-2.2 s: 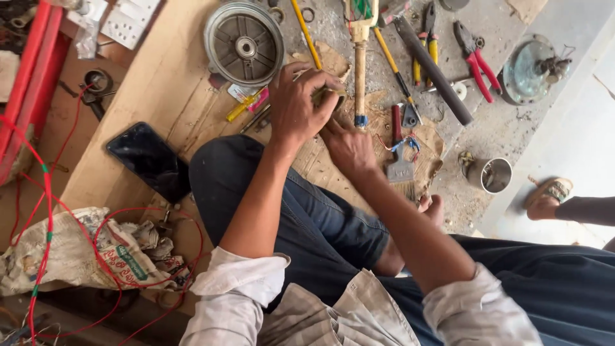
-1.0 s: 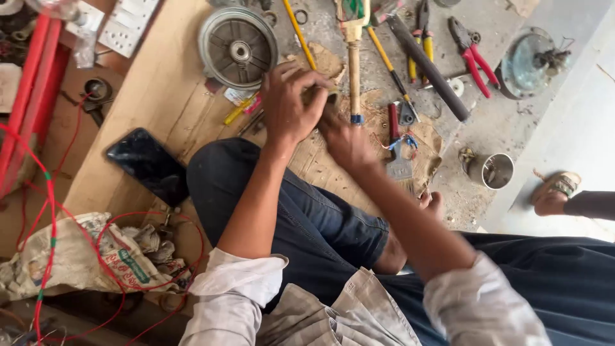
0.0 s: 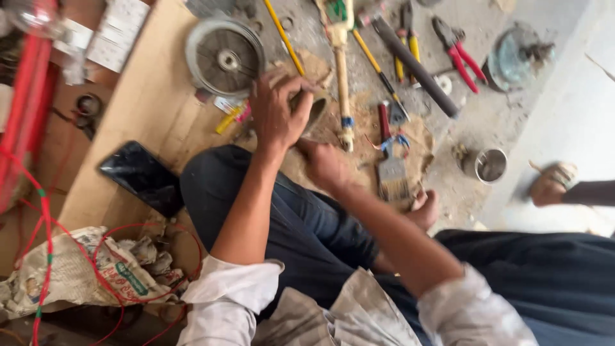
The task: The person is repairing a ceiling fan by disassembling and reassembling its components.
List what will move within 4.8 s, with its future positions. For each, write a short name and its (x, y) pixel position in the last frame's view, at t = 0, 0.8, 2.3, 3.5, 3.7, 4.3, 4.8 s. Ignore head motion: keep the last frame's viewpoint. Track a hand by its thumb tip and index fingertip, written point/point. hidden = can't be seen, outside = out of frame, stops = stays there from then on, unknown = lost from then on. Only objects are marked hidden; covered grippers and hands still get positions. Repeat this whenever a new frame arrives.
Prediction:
yellowish metal rotor ring: (307, 115) (312, 115) (314, 109) (307, 113) (314, 96) (301, 108) (305, 106)
small reddish-brown sandpaper piece: (303, 146) (324, 126) (314, 125) (332, 123) (331, 129) (300, 122) (292, 137)
left hand: (313, 86)/(314, 90) (310, 87)/(314, 88) (309, 84)/(317, 88) (324, 99)/(298, 80) (325, 100)/(311, 65) (312, 83)/(290, 93) (315, 89)/(292, 97)
right hand: (311, 148)/(297, 137) (316, 141)/(304, 128) (312, 142)/(304, 131) (337, 127)/(333, 120) (339, 124)/(335, 123) (307, 142)/(292, 124) (294, 140)/(284, 129)

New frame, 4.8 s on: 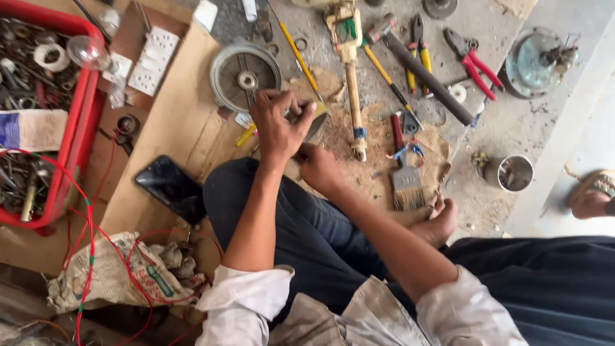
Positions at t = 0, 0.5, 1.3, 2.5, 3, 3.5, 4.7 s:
small reddish-brown sandpaper piece: (302, 154) (304, 152) (300, 156) (302, 151) (310, 132) (292, 149) (294, 150)
left hand: (315, 109)/(295, 118) (312, 105)/(294, 117) (309, 102)/(290, 113) (306, 102)/(287, 115) (303, 100)/(285, 114) stops

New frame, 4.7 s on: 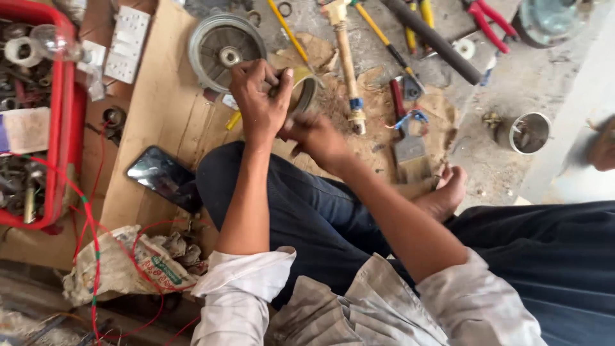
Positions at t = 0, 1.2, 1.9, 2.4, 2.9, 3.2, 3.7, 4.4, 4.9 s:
yellowish metal rotor ring: (298, 96) (300, 86) (282, 102) (284, 107) (299, 103) (304, 103) (308, 105) (302, 99) (298, 102)
small reddish-brown sandpaper piece: (288, 128) (308, 99) (295, 110) (287, 116) (300, 125) (318, 110) (328, 127) (308, 116) (309, 119)
left hand: (287, 73)/(268, 89) (294, 80)/(287, 73) (270, 93)/(267, 83) (272, 83)/(276, 88) (287, 85)/(291, 82) (296, 81)/(294, 84) (298, 83)/(297, 87) (292, 84)/(293, 85) (291, 85)/(291, 86)
right hand: (287, 135)/(280, 131) (311, 119)/(301, 112) (289, 155)/(281, 143) (287, 135)/(272, 125) (306, 135)/(292, 123) (319, 138)/(299, 129) (335, 118)/(330, 108) (316, 129)/(302, 122) (325, 134)/(300, 131)

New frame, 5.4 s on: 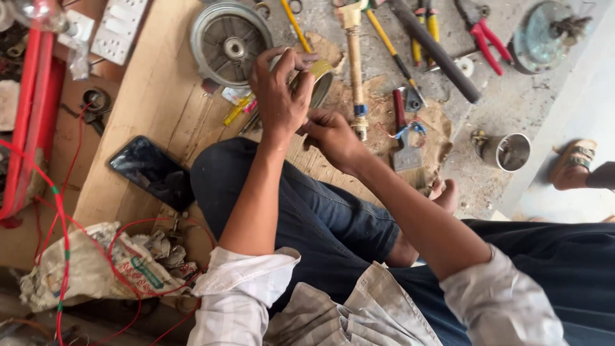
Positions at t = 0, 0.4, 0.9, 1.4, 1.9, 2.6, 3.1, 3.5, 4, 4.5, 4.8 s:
yellowish metal rotor ring: (313, 88) (319, 91) (313, 100) (318, 94) (313, 92) (322, 88) (325, 92) (331, 95) (331, 90) (332, 104) (322, 102)
small reddish-brown sandpaper piece: (306, 125) (312, 123) (310, 118) (309, 113) (322, 88) (311, 118) (327, 107) (328, 112) (321, 118) (325, 126) (326, 101)
left hand: (310, 70)/(308, 71) (312, 71)/(312, 71) (315, 73)/(312, 65) (311, 71)/(307, 72) (307, 66)/(302, 68) (313, 66)/(311, 65) (313, 73)/(310, 73) (318, 74)/(315, 75) (316, 72)/(311, 70) (349, 99)/(333, 75) (328, 86)/(317, 84)
right hand: (309, 131)/(295, 129) (306, 132)/(297, 125) (312, 130)/(303, 124) (317, 122)/(303, 115) (319, 107)/(313, 104) (309, 121)/(300, 119) (327, 119)/(311, 119) (333, 123)/(315, 116) (328, 126)/(318, 120) (323, 139)/(319, 133) (331, 122)/(323, 110)

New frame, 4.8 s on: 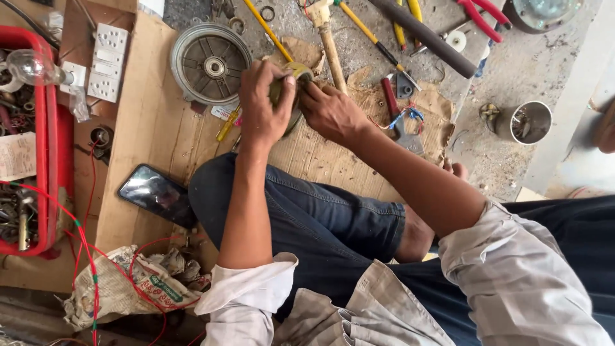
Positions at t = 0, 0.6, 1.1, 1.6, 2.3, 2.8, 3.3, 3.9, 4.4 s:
yellowish metal rotor ring: (291, 94) (294, 86) (290, 81) (287, 85) (290, 92) (285, 82) (290, 76) (293, 95) (291, 81)
small reddish-brown sandpaper piece: (304, 90) (292, 119) (294, 111) (301, 95) (293, 122) (295, 85) (296, 106) (295, 123) (307, 79)
left hand: (293, 76)/(282, 77) (289, 73)/(284, 69) (287, 70)/(282, 65) (282, 67)/(277, 65) (281, 67)/(276, 63) (279, 66)/(274, 65) (280, 64)/(276, 63) (280, 71)/(277, 67) (298, 72)/(279, 60)
right hand: (314, 111)/(303, 100) (294, 120)/(284, 124) (295, 114)/(283, 116) (313, 105)/(293, 109) (299, 117)/(287, 117) (310, 107)/(296, 108) (307, 110)/(300, 108) (299, 117)/(287, 119) (318, 112)/(303, 98)

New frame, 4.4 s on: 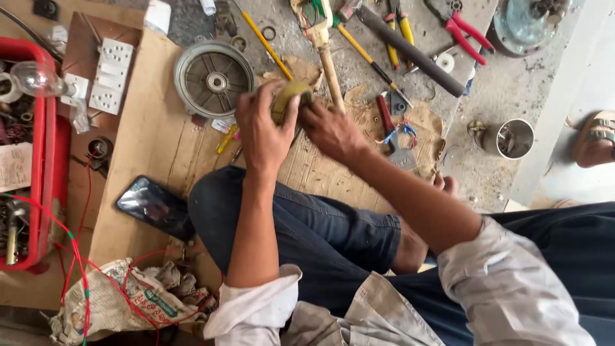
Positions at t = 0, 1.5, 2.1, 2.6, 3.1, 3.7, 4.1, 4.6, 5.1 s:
yellowish metal rotor ring: (291, 106) (296, 103) (294, 100) (303, 111) (294, 116) (249, 134) (218, 192) (273, 126) (400, 184)
small reddish-brown sandpaper piece: (306, 104) (306, 124) (320, 132) (339, 156) stops
left hand: (298, 98)/(281, 87) (297, 87)/(289, 83) (302, 91)/(293, 74) (299, 101)/(299, 110) (273, 93)/(259, 82) (170, 139)/(227, 68) (141, 182)/(192, 122) (219, 111)/(278, 74) (337, 96)/(383, 86)
right hand: (316, 134)/(301, 121) (302, 130)/(297, 126) (312, 134)/(321, 109) (299, 116)/(307, 81) (299, 114)/(299, 120) (316, 121)/(317, 91) (337, 64)/(330, 43) (275, 173)/(295, 71) (359, 222)/(428, 114)

